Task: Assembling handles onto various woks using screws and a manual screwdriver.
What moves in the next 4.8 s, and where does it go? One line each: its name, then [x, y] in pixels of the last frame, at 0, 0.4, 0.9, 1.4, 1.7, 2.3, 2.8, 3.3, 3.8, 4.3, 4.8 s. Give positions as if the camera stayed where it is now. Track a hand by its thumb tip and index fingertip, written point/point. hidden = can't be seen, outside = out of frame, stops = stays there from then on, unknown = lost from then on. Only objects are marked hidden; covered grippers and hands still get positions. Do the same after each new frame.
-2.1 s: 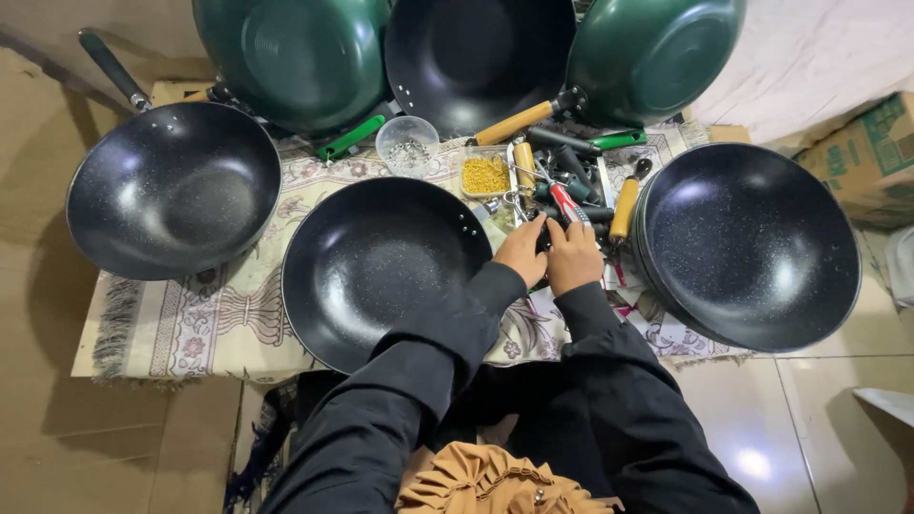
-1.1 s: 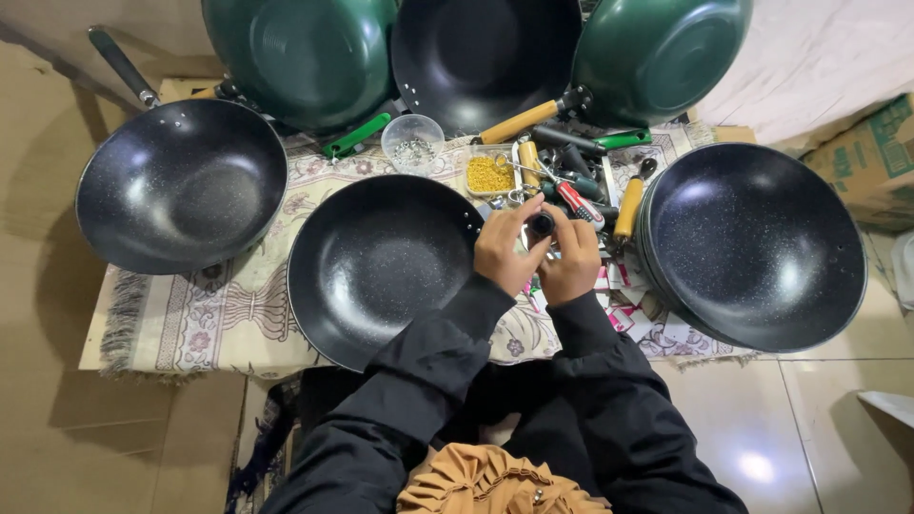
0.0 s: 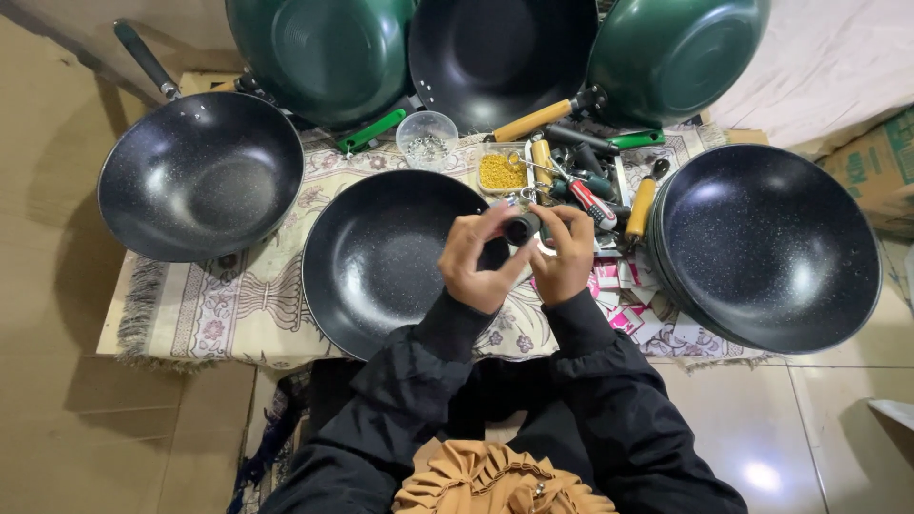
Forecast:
black speckled wok: [403, 267] [403, 267] [403, 267] [403, 267] [403, 267] [403, 267] [402, 270] [396, 293] [387, 306] stops
dark grey tube handle: [521, 228] [485, 218] [500, 236] [497, 236] [494, 232] [534, 235] [551, 234] [565, 214] [538, 194] [526, 193] [519, 197]
left hand: [532, 233]/[505, 203] [448, 202]/[435, 200] [479, 219]/[484, 218] [487, 219]/[483, 211] [496, 216]/[481, 197] [517, 206]/[513, 194] [522, 215]/[512, 200] [513, 223]/[502, 213] [496, 234]/[488, 216] stops
right hand: [529, 232]/[534, 207] [507, 242]/[520, 214] [490, 252]/[509, 220] [484, 267]/[501, 227] [505, 244]/[509, 238] [523, 250]/[545, 209] [534, 242]/[590, 198] [544, 214]/[616, 188] [518, 198]/[587, 166] [510, 197]/[569, 165] [504, 198]/[558, 166]

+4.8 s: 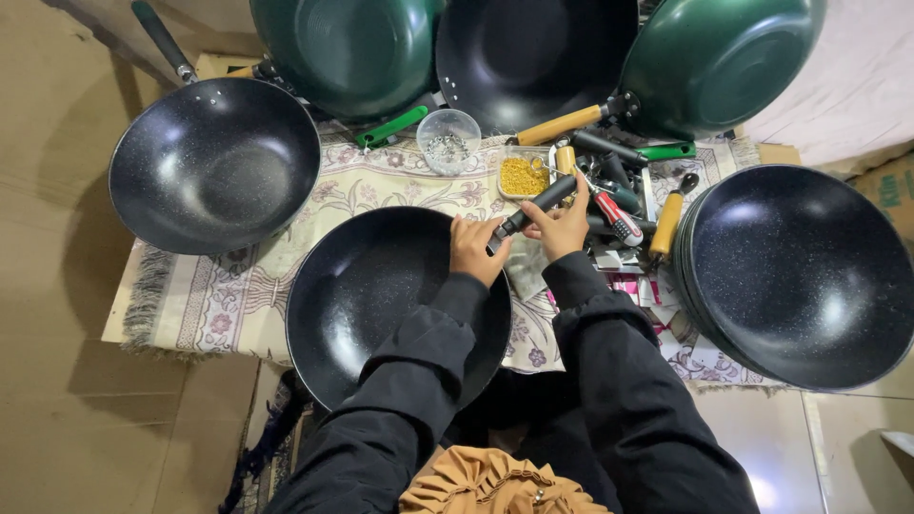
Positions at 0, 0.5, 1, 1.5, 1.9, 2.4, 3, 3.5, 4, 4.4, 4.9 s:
left hand: [511, 240]/[502, 219] [515, 243]/[505, 216] [513, 243]/[507, 222] [514, 240]/[509, 221] [516, 240]/[509, 220] [516, 241]/[510, 221] [518, 240]/[511, 219] [517, 245]/[512, 217] [516, 248]/[516, 216] [526, 247]/[531, 218] [582, 266]/[573, 252]
right hand: [525, 204]/[582, 174] [517, 214]/[572, 186] [516, 231]/[562, 196] [518, 235]/[525, 209] [519, 239]/[521, 216] [518, 241]/[522, 217] [520, 240]/[520, 216] [520, 243]/[521, 217] [522, 245]/[520, 222] [533, 248]/[530, 232] [576, 260]/[589, 246]

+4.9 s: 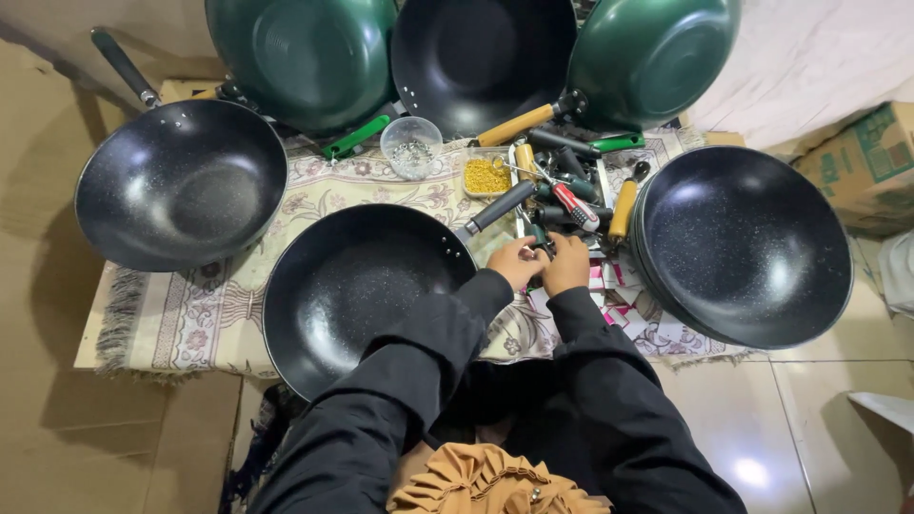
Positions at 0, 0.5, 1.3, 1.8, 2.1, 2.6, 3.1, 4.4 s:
green end cap with eye bolt: [538, 236] [537, 237] [540, 224] [537, 217] [533, 229] [527, 241] [520, 251] [484, 231]
left hand: [545, 253]/[536, 241] [548, 261]/[531, 244] [557, 245]/[555, 244] [531, 243]/[531, 235] [519, 248]/[518, 239] [516, 254]/[514, 248] [508, 264]/[505, 257] [474, 243]/[477, 227]
right hand: [540, 250]/[551, 235] [540, 250]/[548, 255] [547, 258]/[546, 263] [552, 241]/[547, 236] [569, 220]/[563, 194] [558, 213]/[549, 207] [547, 232]/[544, 219] [509, 208]/[508, 204]

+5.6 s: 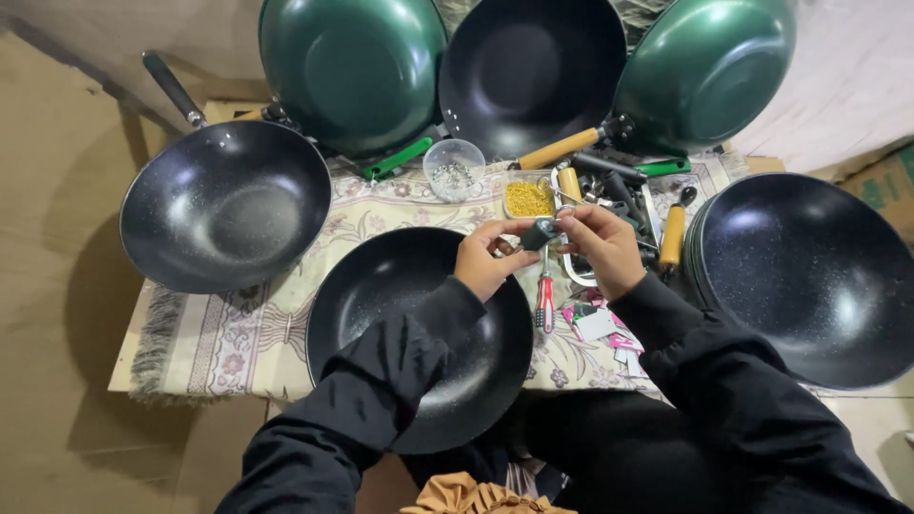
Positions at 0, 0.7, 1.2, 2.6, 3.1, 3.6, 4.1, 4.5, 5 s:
dark grey tube handle: [560, 228] [560, 228] [560, 228] [541, 214] stops
green end cap with eye bolt: [537, 234] [559, 218] [560, 181] [643, 149] [594, 168] [575, 184] stops
left hand: [542, 255]/[530, 221] [563, 233]/[552, 226] [564, 201]/[546, 191] [529, 239]/[510, 230] [532, 242]/[512, 234] stops
right hand: [563, 218]/[558, 214] [563, 218]/[577, 172] [561, 182]/[575, 143] [649, 133]/[673, 128] [602, 153]/[615, 147] [572, 177]/[591, 164] [570, 176]/[589, 158] stops

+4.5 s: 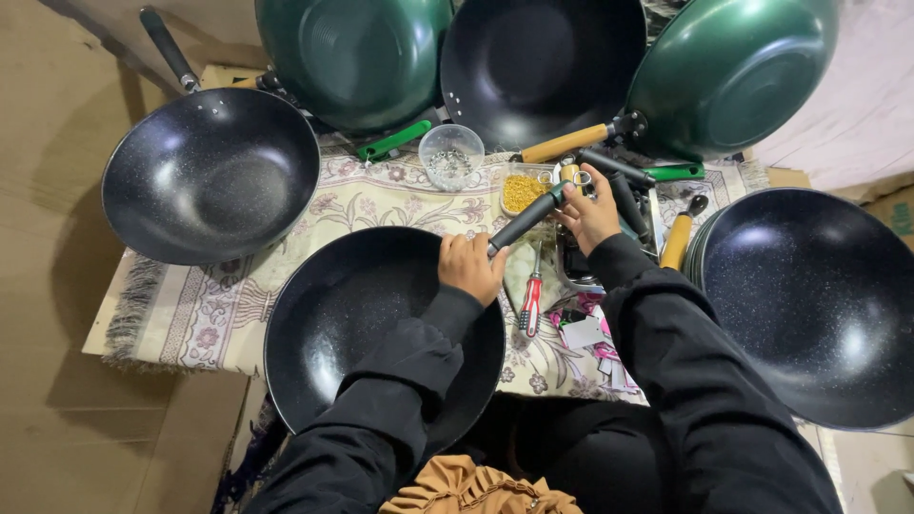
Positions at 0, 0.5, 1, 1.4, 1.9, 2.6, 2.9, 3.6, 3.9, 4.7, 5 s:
black speckled wok: [383, 343] [384, 342] [383, 342] [384, 342] [383, 349] [377, 364] stops
left hand: [508, 249]/[486, 242] [507, 251]/[487, 243] [509, 252]/[490, 244] [510, 251]/[489, 242] [508, 256]/[488, 248] [518, 259]/[490, 260] [518, 257]/[490, 259] [517, 255]/[488, 259] [516, 257]/[488, 261] [534, 246]/[512, 237] [528, 240]/[507, 234]
right hand: [563, 183]/[586, 164] [560, 182]/[584, 162] [589, 172]/[586, 167] [575, 173]/[586, 154] [578, 174]/[579, 168] [565, 191]/[567, 173] [585, 181]/[575, 161] [564, 179]/[567, 173] [577, 185]/[576, 161] [557, 184]/[566, 174] [578, 180]/[567, 162]

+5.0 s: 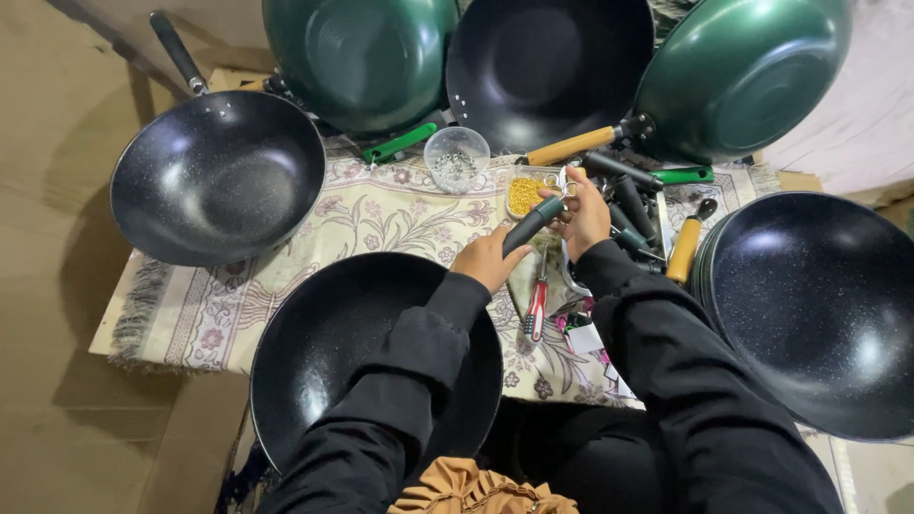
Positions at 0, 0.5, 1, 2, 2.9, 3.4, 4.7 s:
right hand: [579, 185]/[569, 166] [560, 192]/[555, 167] [551, 187]/[551, 178] [557, 194]/[559, 177] [562, 180]/[560, 195] [554, 184]/[563, 194] [554, 188]/[572, 192]

